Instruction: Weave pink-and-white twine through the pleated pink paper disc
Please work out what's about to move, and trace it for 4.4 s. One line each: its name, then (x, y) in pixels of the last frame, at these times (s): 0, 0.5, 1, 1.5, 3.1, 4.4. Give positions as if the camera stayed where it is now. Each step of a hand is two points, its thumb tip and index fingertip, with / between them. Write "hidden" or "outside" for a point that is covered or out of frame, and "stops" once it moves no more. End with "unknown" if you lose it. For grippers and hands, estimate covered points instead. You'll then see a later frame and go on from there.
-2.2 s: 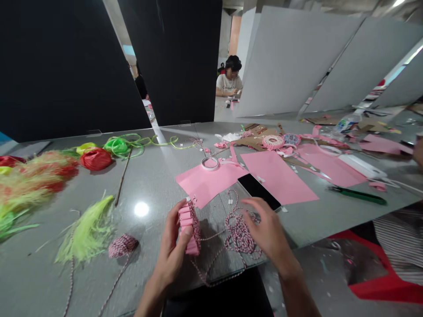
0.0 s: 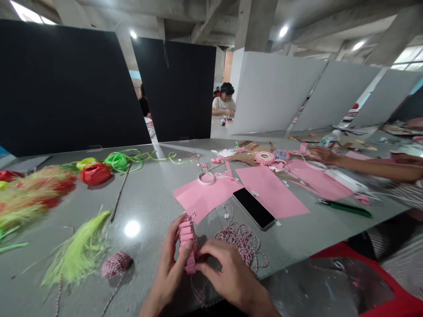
pleated pink paper disc: (188, 247) (191, 247) (192, 244) (195, 244) hidden (199, 242)
right hand: (200, 264)/(196, 262) (210, 258)/(205, 250) (220, 246)/(217, 233) (236, 238)/(231, 231) (226, 251)/(222, 239) (246, 228)/(240, 223)

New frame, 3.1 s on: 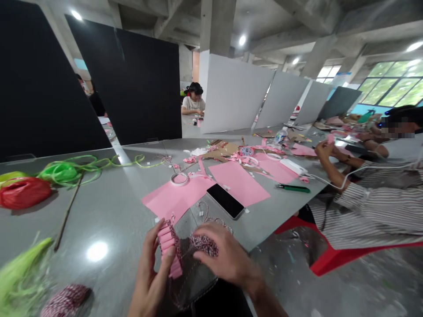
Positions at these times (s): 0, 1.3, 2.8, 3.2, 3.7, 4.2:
loose pink-and-white twine: (208, 242) (210, 240) (208, 242) (209, 242) (207, 242) (213, 232)
right hand: (199, 249)/(195, 237) (218, 221)/(212, 218) (199, 235)/(198, 234) (220, 217)/(213, 217) (204, 235)/(204, 239) (186, 252)/(183, 255)

